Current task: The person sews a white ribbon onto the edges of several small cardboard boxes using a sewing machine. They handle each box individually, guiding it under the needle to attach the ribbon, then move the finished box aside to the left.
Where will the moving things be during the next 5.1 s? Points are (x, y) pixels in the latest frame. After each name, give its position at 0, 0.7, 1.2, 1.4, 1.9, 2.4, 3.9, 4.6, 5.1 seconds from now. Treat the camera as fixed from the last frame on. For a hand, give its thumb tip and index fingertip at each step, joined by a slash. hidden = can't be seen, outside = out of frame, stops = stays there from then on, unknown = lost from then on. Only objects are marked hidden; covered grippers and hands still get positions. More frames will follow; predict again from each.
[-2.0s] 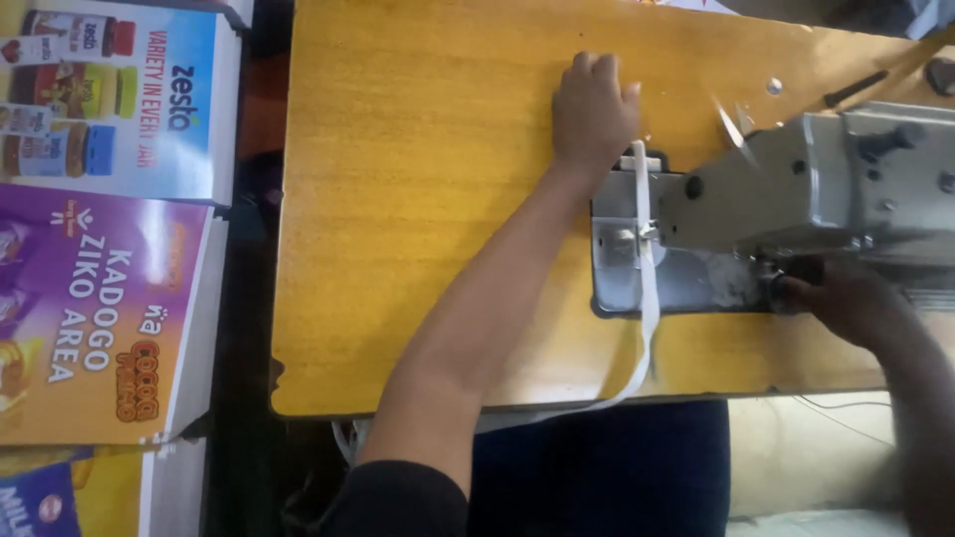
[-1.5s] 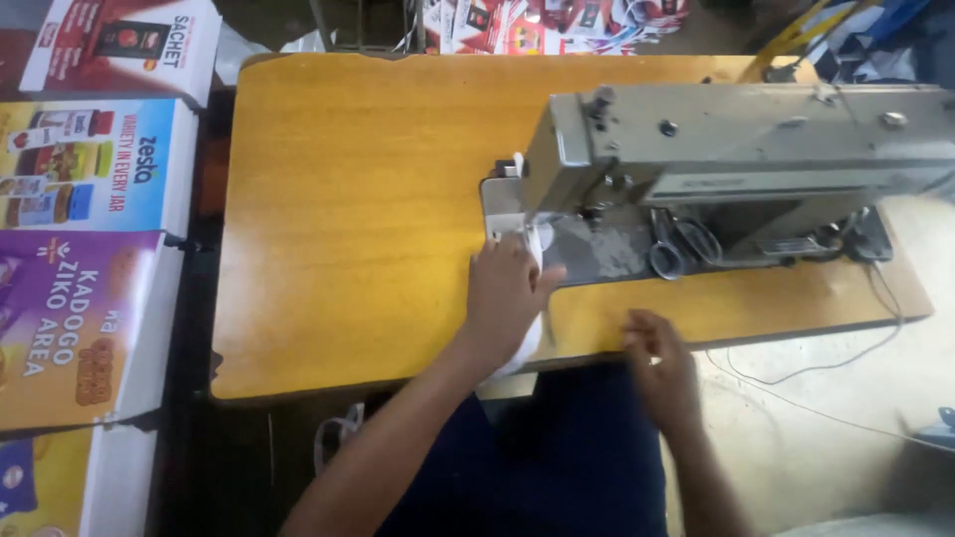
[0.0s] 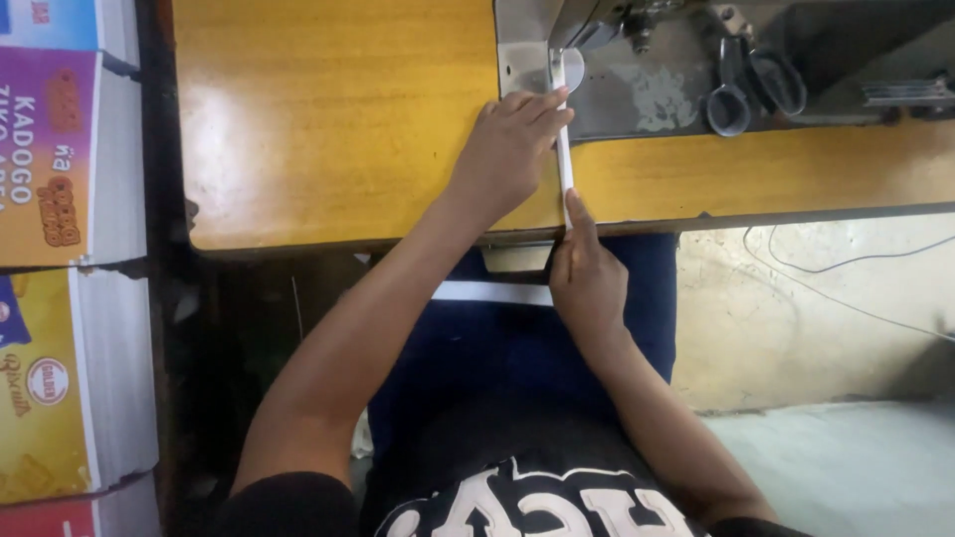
white ribbon: (566, 167) (568, 192) (568, 184) (567, 183) (564, 165) (565, 167) (570, 171) (574, 178) (580, 181)
left hand: (545, 137)/(570, 114) (571, 160)/(563, 139) (585, 228)/(573, 196) (583, 230)/(572, 199) (580, 235)/(567, 203) (579, 231)/(572, 201) (573, 147)/(569, 120) (463, 45)/(441, 11) outside
right hand: (572, 240)/(573, 195) (574, 262)/(572, 220) (576, 279)/(570, 244) (577, 283)/(569, 250) (571, 287)/(564, 250) (572, 287)/(570, 248) (573, 234)/(566, 190) (582, 261)/(586, 222) unknown

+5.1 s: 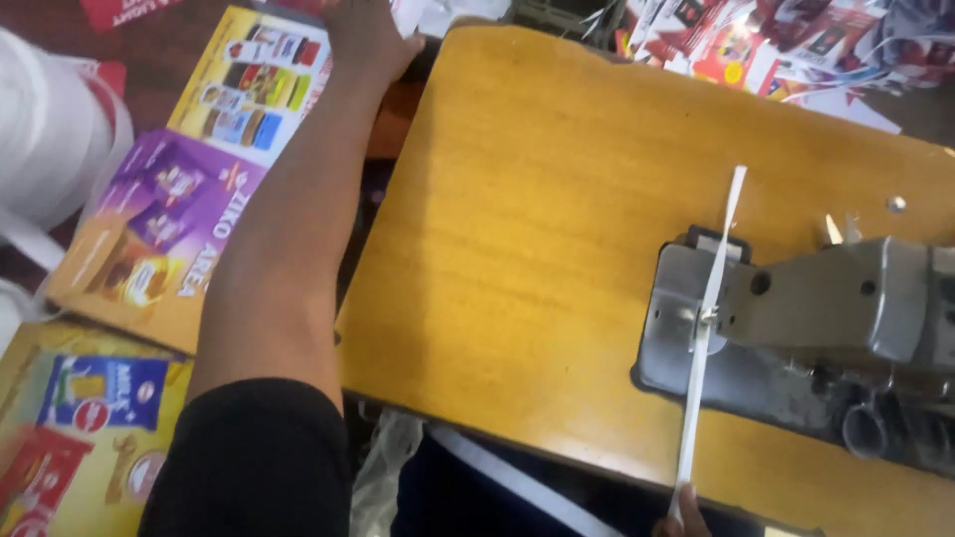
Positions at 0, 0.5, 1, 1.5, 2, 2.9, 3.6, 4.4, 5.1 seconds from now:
white ribbon: (685, 426) (688, 428) (679, 441) (686, 498) (679, 459) (677, 460) (674, 437) (677, 445) (676, 452)
red and white Kenylon sachet card: hidden hidden (580, 422) (600, 401) (595, 392) (593, 393) (601, 341) (604, 347) (605, 348)
left hand: (425, 35)/outside (452, 44)/(452, 47) (659, 503)/(651, 491) (664, 507)/(663, 466) (662, 443)/(696, 415) (682, 470)/(684, 420) (676, 414)/(686, 372) (682, 423)/(688, 408) (650, 454)/(670, 453)

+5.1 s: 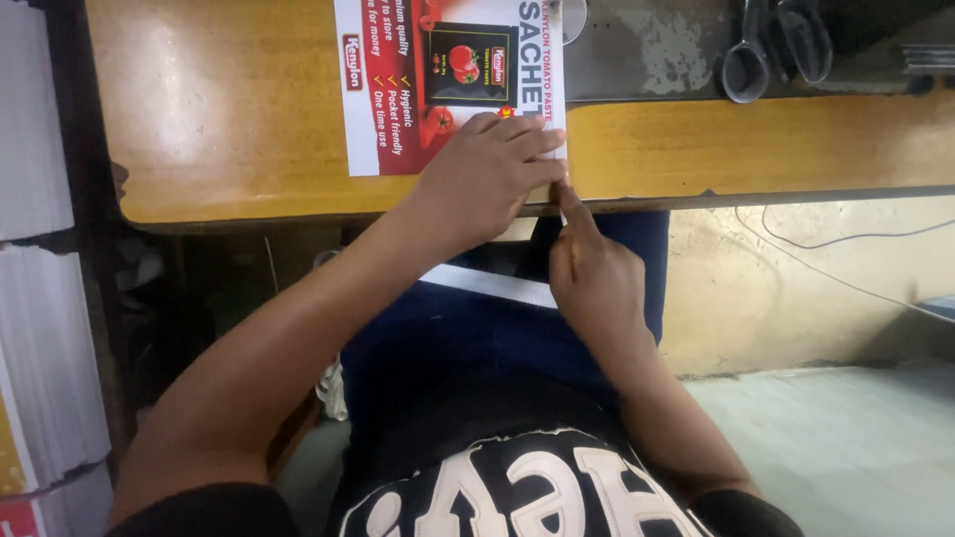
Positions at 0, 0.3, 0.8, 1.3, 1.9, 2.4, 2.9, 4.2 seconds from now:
white ribbon: (564, 167) (563, 157) (563, 125) (560, 84) (571, 118) (560, 139) (564, 153) (560, 127)
red and white Kenylon sachet card: (451, 72) (449, 39) outside outside outside outside outside outside
left hand: (538, 180)/(561, 173) (533, 155)/(560, 146) (529, 103)/(560, 95) (536, 67)/(558, 55) (539, 83)/(566, 63) (572, 97)/(558, 71) (580, 178)/(567, 132) (569, 166)/(566, 150)
right hand: (569, 234)/(564, 183) (572, 209)/(565, 154) (570, 154)/(564, 104) (568, 112)/(562, 74) (581, 158)/(572, 100) (568, 237)/(567, 177) (566, 249)/(565, 200) (567, 241)/(565, 182)

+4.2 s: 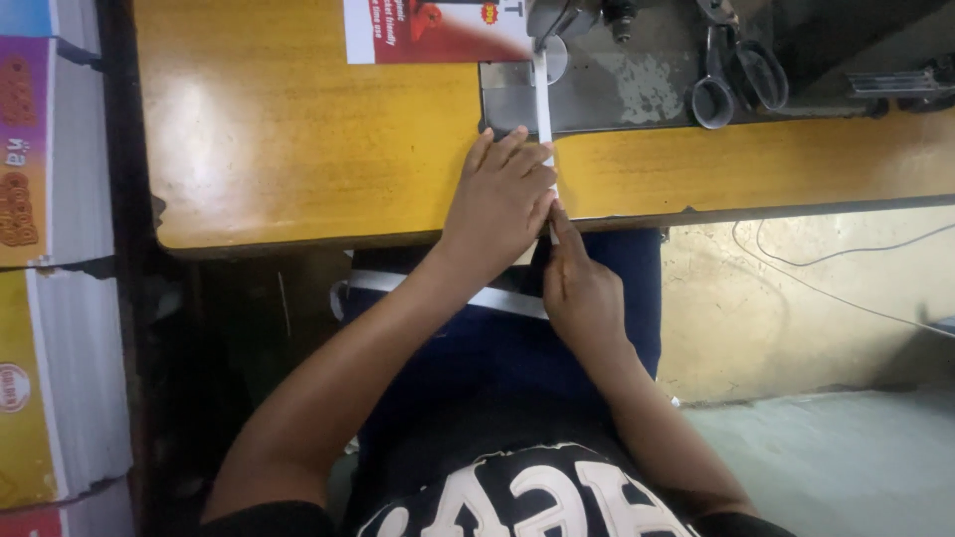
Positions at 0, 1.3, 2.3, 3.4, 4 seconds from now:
white ribbon: (548, 157) (547, 167) (560, 209) (554, 183) (552, 161)
blue and yellow Zesta card: outside outside (457, 190) (466, 191) (466, 148)
left hand: (557, 191)/(555, 177) outside (564, 247)/(543, 208) (568, 199)/(555, 155) (563, 171)/(550, 140)
right hand: (558, 259)/(554, 205) (554, 257)/(554, 213) (569, 254)/(565, 212) (558, 260)/(556, 217) (557, 236)/(553, 188)

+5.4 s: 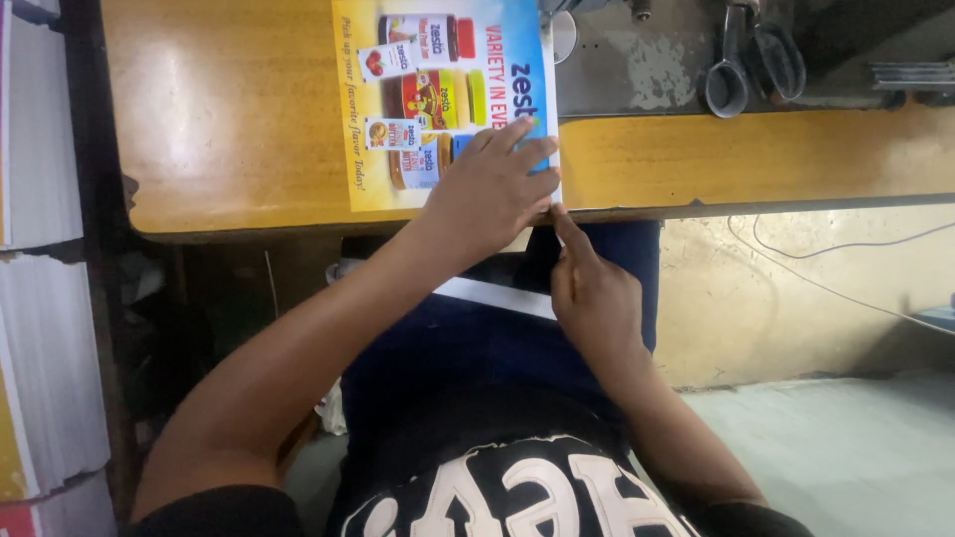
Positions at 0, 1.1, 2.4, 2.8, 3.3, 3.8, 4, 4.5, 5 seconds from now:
white ribbon: (557, 179) (551, 135) (551, 167) (553, 169) (555, 177) (551, 161) (549, 163) (546, 155) (554, 163)
blue and yellow Zesta card: (445, 101) (440, 38) (439, 22) (445, 32) outside stops
purple and orange Kadogo card: outside outside outside outside outside outside outside outside (339, 88)
left hand: (554, 201)/(557, 175) (520, 115)/(542, 111) (554, 111)/(547, 108) (566, 136)/(546, 110) (556, 157)/(555, 136) (434, 175)/(444, 154) (96, 106)/outside outside (376, 134)/(370, 107)
right hand: (568, 256)/(556, 216) (560, 154)/(548, 116) (565, 251)/(565, 199) (564, 255)/(555, 202) (568, 261)/(556, 207) (558, 262)/(553, 216) (564, 263)/(555, 215) stops

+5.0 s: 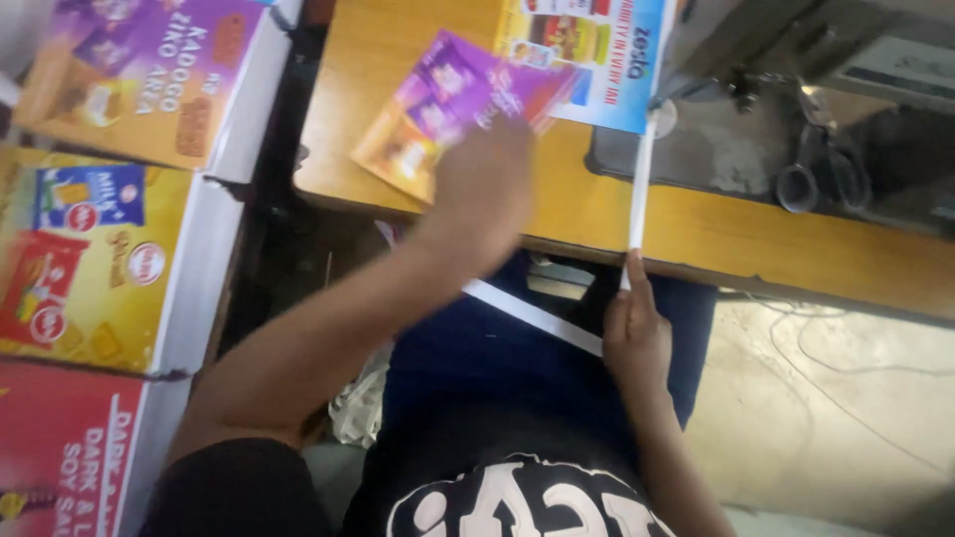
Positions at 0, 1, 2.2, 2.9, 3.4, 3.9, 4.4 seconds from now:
white ribbon: (639, 209) (625, 248) (622, 246) hidden hidden (501, 340) (617, 269)
purple and orange Kadogo card: (463, 122) (538, 206) (530, 208) hidden hidden (512, 244) (524, 223)
left hand: (502, 154)/(502, 134) (579, 200)/(580, 193) (70, 108)/(48, 104) outside outside outside outside

